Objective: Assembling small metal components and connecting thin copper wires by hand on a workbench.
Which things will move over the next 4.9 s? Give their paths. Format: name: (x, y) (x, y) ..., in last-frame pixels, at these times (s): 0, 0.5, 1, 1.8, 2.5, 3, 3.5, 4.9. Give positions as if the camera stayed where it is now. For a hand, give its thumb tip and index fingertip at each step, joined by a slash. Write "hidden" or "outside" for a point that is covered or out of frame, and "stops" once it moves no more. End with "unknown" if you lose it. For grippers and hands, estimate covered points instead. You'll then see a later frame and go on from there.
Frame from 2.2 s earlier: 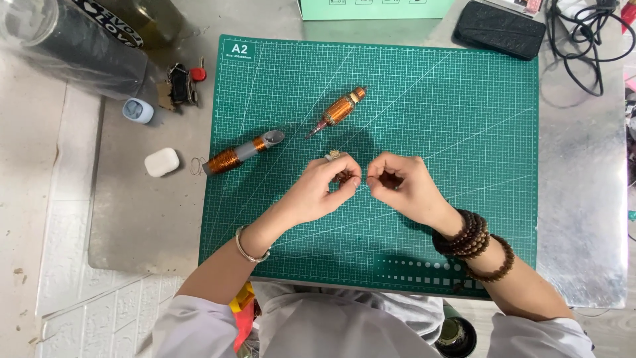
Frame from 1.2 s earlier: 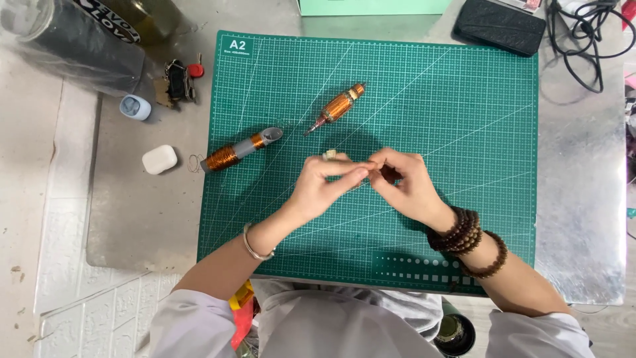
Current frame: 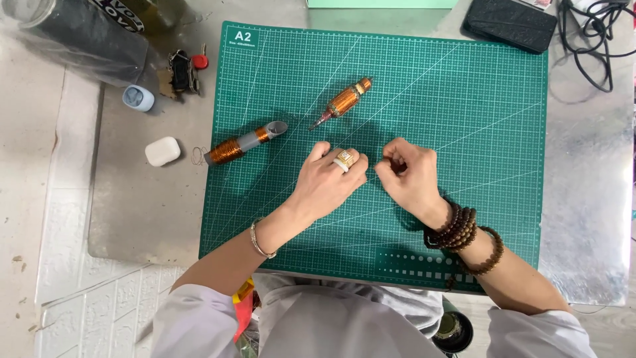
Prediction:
small coil of thin copper wire: (373, 166) (386, 136) (381, 148) (373, 167) (373, 154) (373, 144) hidden (364, 159)
left hand: (367, 162)/(359, 167) (343, 142)/(339, 152) (358, 154)/(359, 162) (369, 166)/(364, 171) (366, 171)/(363, 169) (347, 146)/(345, 144) (295, 111)/(295, 112) (361, 167)/(366, 163)
right hand: (388, 159)/(387, 165) (427, 129)/(424, 134) (427, 125)/(423, 109) (375, 171)/(373, 173) (378, 169)/(377, 173) (403, 148)/(404, 151) (470, 109)/(473, 111) (373, 159)/(366, 150)

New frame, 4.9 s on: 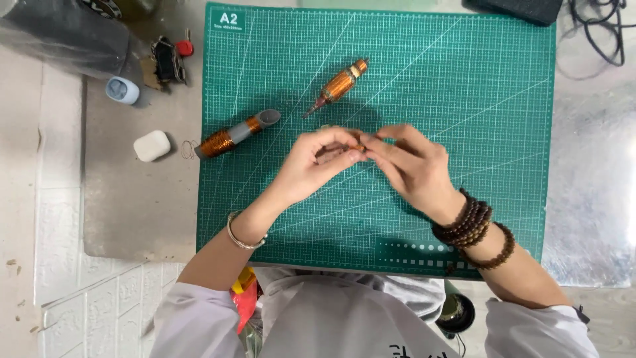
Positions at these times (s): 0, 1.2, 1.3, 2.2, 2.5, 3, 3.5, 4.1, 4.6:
small coil of thin copper wire: (360, 148) (364, 162) (365, 164) (366, 160) (364, 162) (363, 157) (359, 147) (359, 149) (368, 156)
left hand: (357, 156)/(362, 152) (365, 170)/(376, 168) (366, 172)/(375, 169) (368, 170)/(376, 165) (366, 170)/(375, 163) (365, 168)/(374, 161) (360, 161)/(368, 155) (364, 158)/(373, 145) (366, 158)/(377, 150)
right hand: (369, 148)/(362, 139) (357, 172)/(362, 151) (358, 173)/(362, 154) (361, 168)/(364, 151) (360, 169)/(360, 158) (362, 167)/(360, 148) (357, 167)/(361, 144) (361, 153)/(366, 161) (373, 154)/(374, 166)

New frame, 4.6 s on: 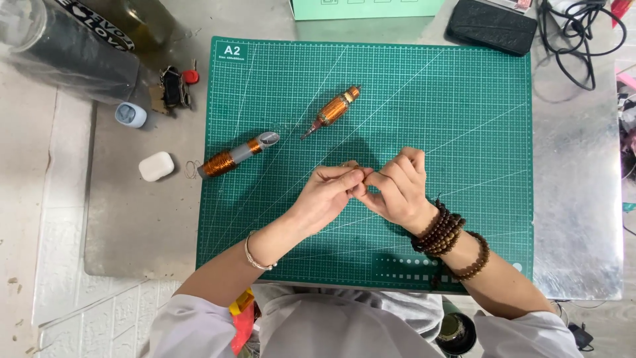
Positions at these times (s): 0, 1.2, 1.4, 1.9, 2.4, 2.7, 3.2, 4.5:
left hand: (360, 175)/(370, 168) (360, 184)/(369, 182) (362, 185)/(367, 184) (355, 188)/(361, 190) (349, 185)/(362, 167) (352, 185)/(363, 173) (349, 179)/(365, 166) (356, 179)/(370, 171)
right hand: (367, 171)/(368, 182) (357, 187)/(354, 162) (363, 186)/(358, 166) (371, 182)/(363, 178) (372, 178)/(368, 187) (374, 176)/(370, 188) (375, 175)/(369, 183) (372, 185)/(365, 193)

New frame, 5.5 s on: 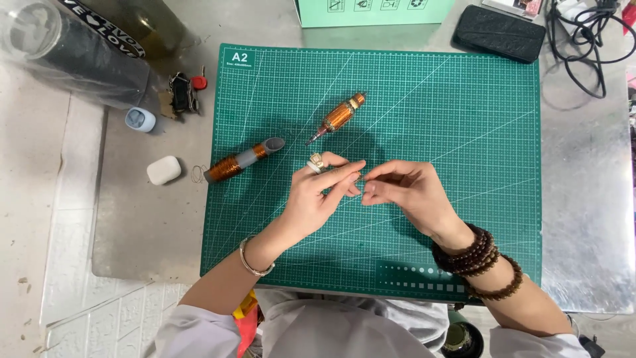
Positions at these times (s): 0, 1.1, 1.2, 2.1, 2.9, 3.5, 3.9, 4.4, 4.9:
small coil of thin copper wire: (358, 178) (359, 181) (357, 181) (359, 185) (366, 190) (360, 198) (355, 182) stops
left hand: (346, 174)/(359, 163) (351, 177)/(364, 167) (351, 177)/(364, 167) (355, 183)/(365, 173) (363, 191)/(373, 182) (358, 192)/(368, 182) (352, 178)/(357, 166) (356, 179)/(361, 170) (355, 180)/(358, 171)
right hand: (366, 189)/(363, 180) (365, 179)/(364, 180) (366, 178)/(366, 171) (365, 177)/(364, 193) (368, 187)/(368, 199) (369, 188)/(371, 197) (375, 184)/(380, 194) (372, 177)/(370, 177) (367, 185)/(365, 185)

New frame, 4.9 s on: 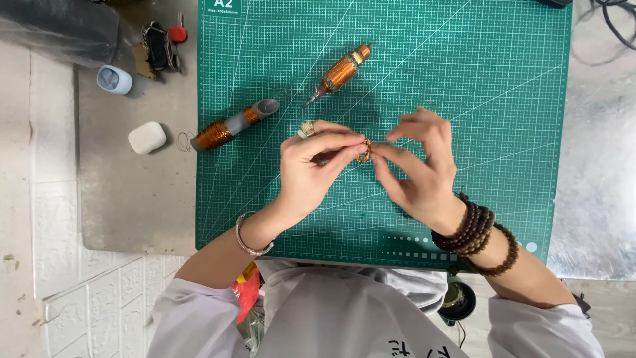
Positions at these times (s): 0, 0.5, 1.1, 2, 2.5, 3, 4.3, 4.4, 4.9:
small coil of thin copper wire: (365, 150) (368, 147) (368, 145) (364, 153) (364, 157) (369, 163) (373, 166) (373, 166) (377, 171)
left hand: (360, 146)/(364, 136) (358, 147)/(365, 134) (361, 145)/(364, 141) (351, 152)/(359, 148) (354, 153)/(356, 151) (358, 157)/(368, 156) (363, 158)/(371, 158) (362, 156)/(371, 159) (372, 166)/(371, 170)
right hand: (374, 152)/(372, 152) (362, 154)/(373, 143) (369, 152)/(369, 142) (367, 157)/(362, 147) (365, 163)/(360, 150) (371, 164)/(369, 156) (374, 160)/(370, 158) (375, 162)/(373, 162) (380, 162)/(380, 171)

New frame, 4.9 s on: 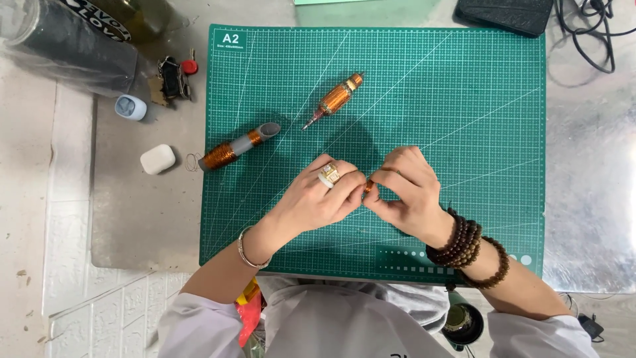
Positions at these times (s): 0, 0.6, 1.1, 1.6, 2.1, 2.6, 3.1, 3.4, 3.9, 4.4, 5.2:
small coil of thin copper wire: (369, 186) (376, 182) (387, 168) (430, 131) (421, 148) (375, 172) (365, 166) (362, 162) (358, 162) stops
left hand: (364, 181)/(364, 184) (358, 189)/(358, 183) (353, 188)/(347, 196) (319, 161)/(316, 176) (254, 108)/(269, 114) (377, 190)/(375, 174) (365, 177)/(365, 174) (360, 169)/(363, 166) (364, 169)/(369, 172) (361, 174)/(370, 172) (359, 169)/(367, 161)
right hand: (372, 177)/(371, 186) (380, 175)/(383, 184) (393, 159)/(393, 167) (436, 123)/(434, 130) (430, 128)/(434, 139) (380, 166)/(381, 172) (370, 164)/(364, 167) (367, 164)/(357, 162) (359, 175)/(354, 154) (358, 178)/(356, 136) (354, 169)/(346, 174)

